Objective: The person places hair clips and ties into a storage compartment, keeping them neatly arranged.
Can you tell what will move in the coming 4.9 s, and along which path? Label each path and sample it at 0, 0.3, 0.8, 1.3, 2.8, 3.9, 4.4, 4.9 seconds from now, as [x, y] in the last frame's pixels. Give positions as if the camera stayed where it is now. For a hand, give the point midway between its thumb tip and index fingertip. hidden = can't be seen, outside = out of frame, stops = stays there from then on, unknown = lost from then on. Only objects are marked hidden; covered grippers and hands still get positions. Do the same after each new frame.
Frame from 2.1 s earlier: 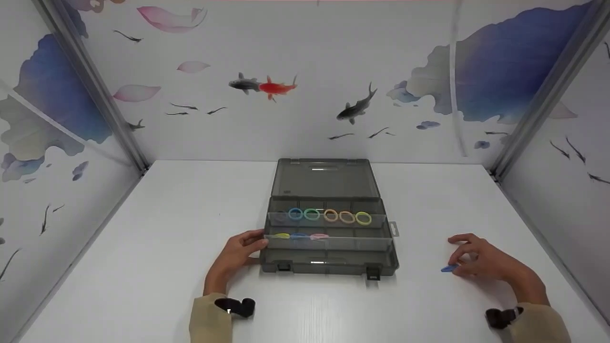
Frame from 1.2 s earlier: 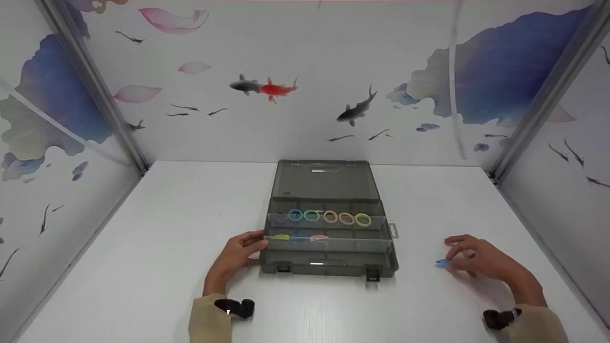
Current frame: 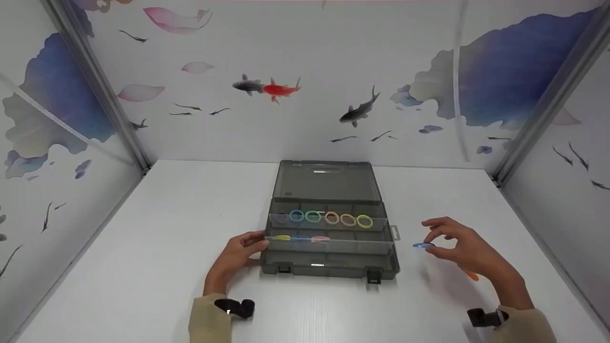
blue hair clip: [424, 246] [413, 233] [382, 223] [356, 225] [341, 234] [344, 239] stops
right hand: [427, 248] [416, 238] [388, 227] [360, 228] [348, 235] [348, 228] [379, 230] [412, 236]

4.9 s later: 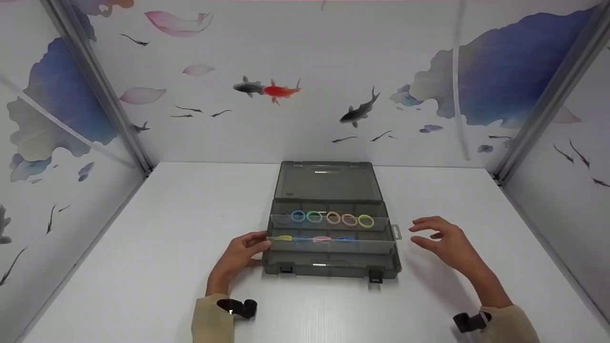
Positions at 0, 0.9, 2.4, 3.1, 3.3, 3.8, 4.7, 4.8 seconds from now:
orange hair clip: [470, 271] [470, 271] [468, 268] [458, 254] [454, 250] [441, 242] [394, 216] [385, 215]
right hand: [413, 235] [464, 254] [471, 271] [461, 257] [456, 253] [444, 245] [397, 220] [389, 220]

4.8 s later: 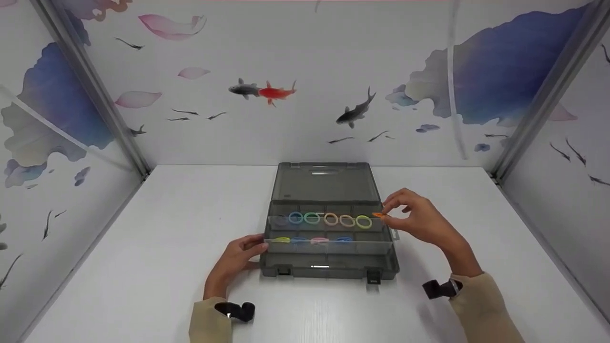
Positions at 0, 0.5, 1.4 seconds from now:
orange hair clip: [381, 215] [360, 220] [364, 232]
right hand: [386, 220] [364, 224] [367, 235]

